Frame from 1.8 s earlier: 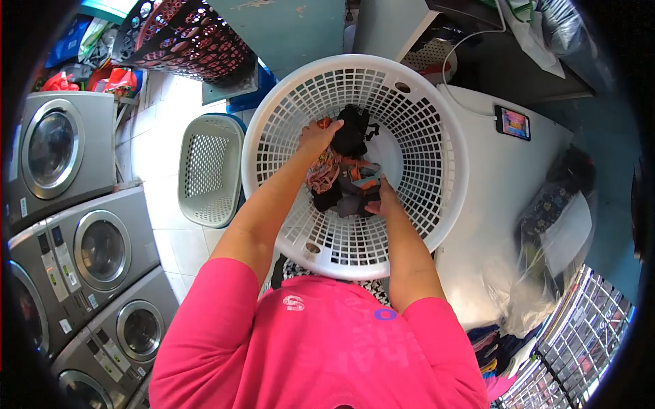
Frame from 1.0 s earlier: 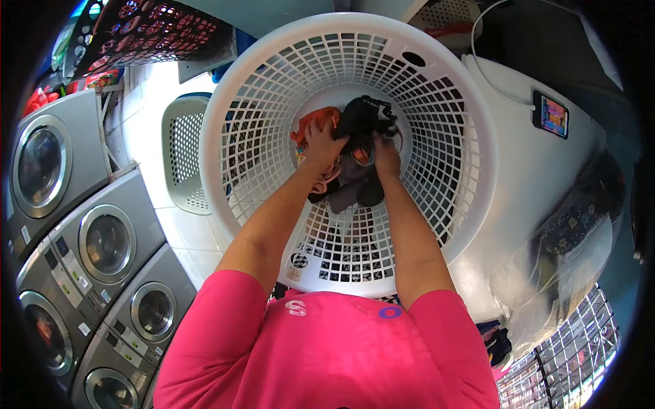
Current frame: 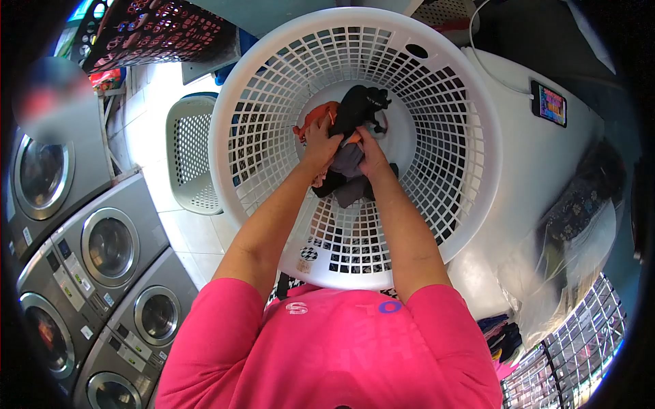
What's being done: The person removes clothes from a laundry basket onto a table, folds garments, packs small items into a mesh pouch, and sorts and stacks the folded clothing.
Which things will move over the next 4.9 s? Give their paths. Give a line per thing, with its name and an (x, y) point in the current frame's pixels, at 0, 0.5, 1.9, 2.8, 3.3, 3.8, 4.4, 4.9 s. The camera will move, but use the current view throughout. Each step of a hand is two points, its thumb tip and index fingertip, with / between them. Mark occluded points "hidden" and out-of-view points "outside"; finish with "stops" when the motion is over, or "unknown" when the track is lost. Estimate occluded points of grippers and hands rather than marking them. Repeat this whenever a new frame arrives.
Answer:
black bra: (358, 108) (469, 140) (498, 325) (493, 329) stops
orange bikini top: (317, 117) (368, 76) (512, 309) stops
gray bra with peach straps: (348, 158) (392, 190) hidden hidden hidden hidden hidden hidden
gray folded socks: (350, 192) (350, 192) (350, 192) (350, 192) (345, 189) (320, 176) (322, 171) (312, 175)
black folded socks: (326, 185) (326, 185) (326, 185) (326, 185) (326, 185) (326, 185) (334, 157) (321, 158)
left hand: (341, 137)/(327, 115) (396, 174)/(399, 103) (485, 325)/(507, 321) (250, 232)/(205, 222) (254, 222)/(226, 202) (254, 223)/(231, 202) stops
right hand: (359, 123)/(351, 124) (437, 160)/(419, 134) (484, 319)/(484, 314) (389, 253)/(389, 231) (352, 203)/(351, 176) (315, 177)/(338, 165) (320, 169)/(342, 160) (314, 172)/(326, 169)

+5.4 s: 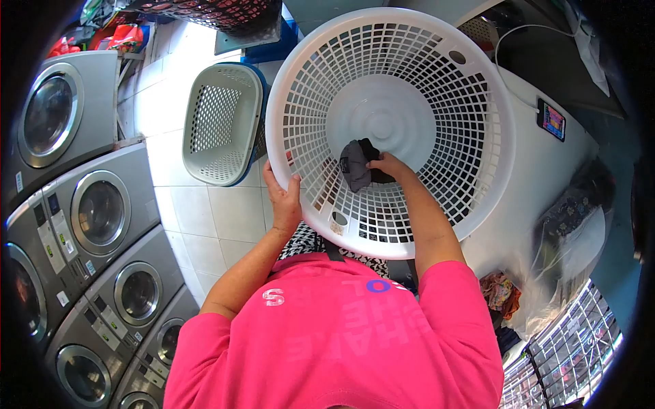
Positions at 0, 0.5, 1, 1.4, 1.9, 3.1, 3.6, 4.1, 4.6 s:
white round laundry basket: (388, 131) (387, 131) (386, 132) (332, 132) (181, 123) hidden (338, 303) (338, 303) hidden
gray folded socks: (354, 166) (348, 166) (354, 167) (436, 127) (489, 202) (460, 358) (514, 326) (528, 295) (528, 295)
black folded socks: (370, 152) (365, 152) (365, 150) (401, 97) (458, 151) (464, 330) (500, 312) (504, 320) (506, 320)
clear plastic bag of folded laundry: (569, 230) (569, 230) (569, 230) (569, 230) (569, 230) (569, 230) (569, 230) (569, 230) (560, 244)
left hand: (296, 177)/(278, 155) (295, 176)/(279, 155) (297, 179)/(280, 158) (257, 210)/(252, 179) (169, 196)/(179, 191) outside/(514, 403) outside (533, 360)/(549, 354) (513, 266)/(505, 257)
right hand: (365, 167)/(375, 158) (359, 164)/(368, 157) (365, 160)/(365, 160) (426, 120)/(426, 105) (499, 197)/(486, 169) (464, 365)/(469, 355) (509, 337)/(509, 330) (505, 340)/(503, 340) (494, 281)/(512, 280)

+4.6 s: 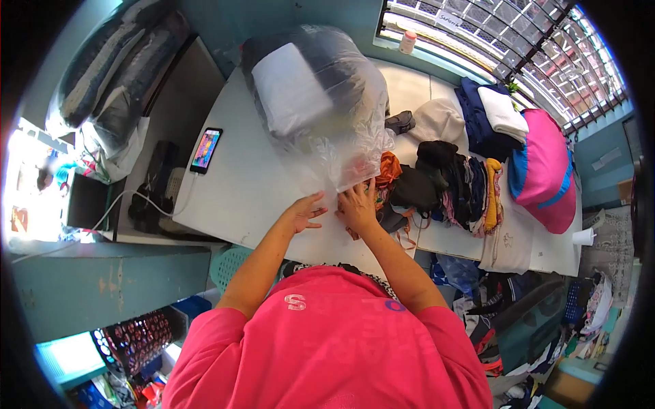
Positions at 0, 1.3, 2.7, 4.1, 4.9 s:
cream mesh zip pouch: (440, 122) (440, 122) (480, 82) (324, 234) (327, 242)
clear plastic bag of folded laundry: (319, 102) (294, 103) stops
left hand: (317, 192)/(317, 196) (310, 212)/(312, 212) (470, 57)/(469, 53) (277, 212)/(267, 206) (294, 233)/(283, 214)
right hand: (340, 212)/(337, 187) (468, 230)/(473, 224) (544, 203)/(545, 197) (326, 193)/(327, 181) (304, 234)/(307, 232)

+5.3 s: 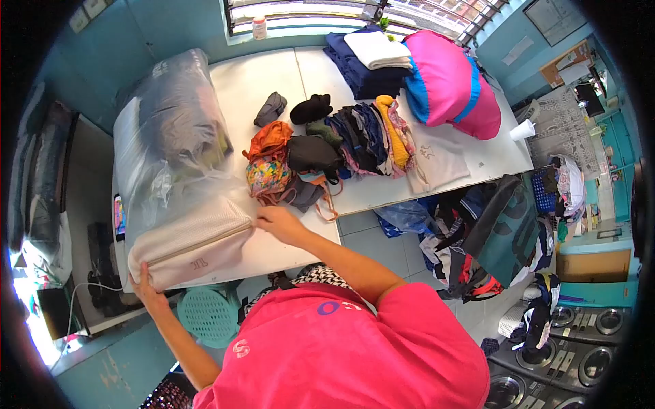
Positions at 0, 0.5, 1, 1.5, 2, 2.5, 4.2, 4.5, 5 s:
cream mesh zip pouch: (192, 245) (234, 236) (228, 237) (225, 235) (209, 227) (219, 227) (230, 228) stops
left hand: (150, 259)/(141, 256) (221, 249)/(224, 241) (228, 252)/(226, 244) (236, 266)/(232, 259) (197, 266)/(184, 235) (216, 254)/(203, 236) unknown
right hand: (254, 225)/(259, 223) (268, 207)/(270, 210) (270, 203)/(270, 201) (245, 245)/(243, 240) (240, 244)/(214, 212) (227, 253)/(211, 247) (604, 325)/(614, 326) (608, 281)/(617, 263) (612, 262)/(628, 262)

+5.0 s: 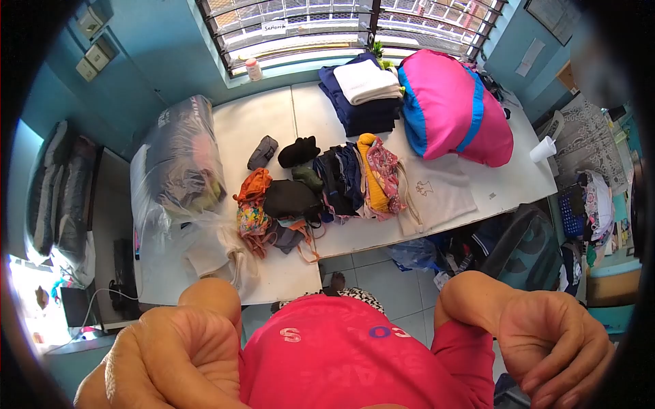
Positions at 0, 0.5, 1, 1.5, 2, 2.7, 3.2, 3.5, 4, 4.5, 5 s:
black bra: (290, 199) (290, 199) (290, 199) (290, 199) (290, 199) (290, 199) (290, 199) (274, 210) (285, 200) (263, 129) (178, 234)
orange bikini top: (254, 185) (254, 185) (254, 185) (254, 185) (254, 185) (226, 172) (280, 185) (272, 185) (280, 175) (267, 92) (144, 255)
cream mesh zip pouch: (221, 256) (221, 256) (221, 256) (221, 256) (221, 256) (212, 258) (207, 258) (207, 258) (216, 258) (216, 265) (219, 284)
left hand: outside (191, 255)/(171, 210) unknown

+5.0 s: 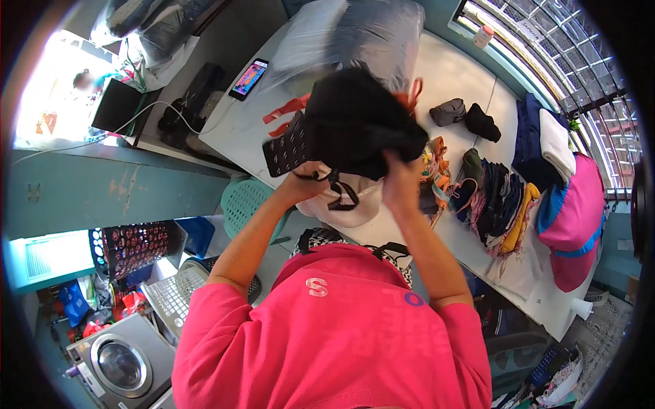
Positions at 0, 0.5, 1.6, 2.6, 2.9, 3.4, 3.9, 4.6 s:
black bra: (356, 123) (314, 196) (341, 187) (336, 177) (345, 178) stops
orange bikini top: (292, 109) (337, 169) (342, 162) (358, 164) stops
floral bikini top: (412, 158) (412, 158) (412, 158) (412, 158) (413, 156) (411, 158) (394, 161) (415, 188)
cream mesh zip pouch: (343, 199) (345, 159) (351, 150) (351, 149) (356, 149) (355, 152) (352, 152) (349, 151)
left hand: (326, 187)/(325, 174) (311, 177)/(322, 143) (311, 179)/(309, 139) (305, 178)/(308, 139) (312, 175)/(319, 135) (315, 179)/(319, 143) (315, 178)/(321, 142) (304, 172)/(308, 138)
right hand: (384, 151)/(392, 128) (356, 207)/(338, 201) (365, 176)/(358, 162) (345, 171)/(338, 161) (425, 154)/(440, 146) (413, 159)/(435, 147) (403, 179)/(416, 162) (424, 196)/(444, 189)

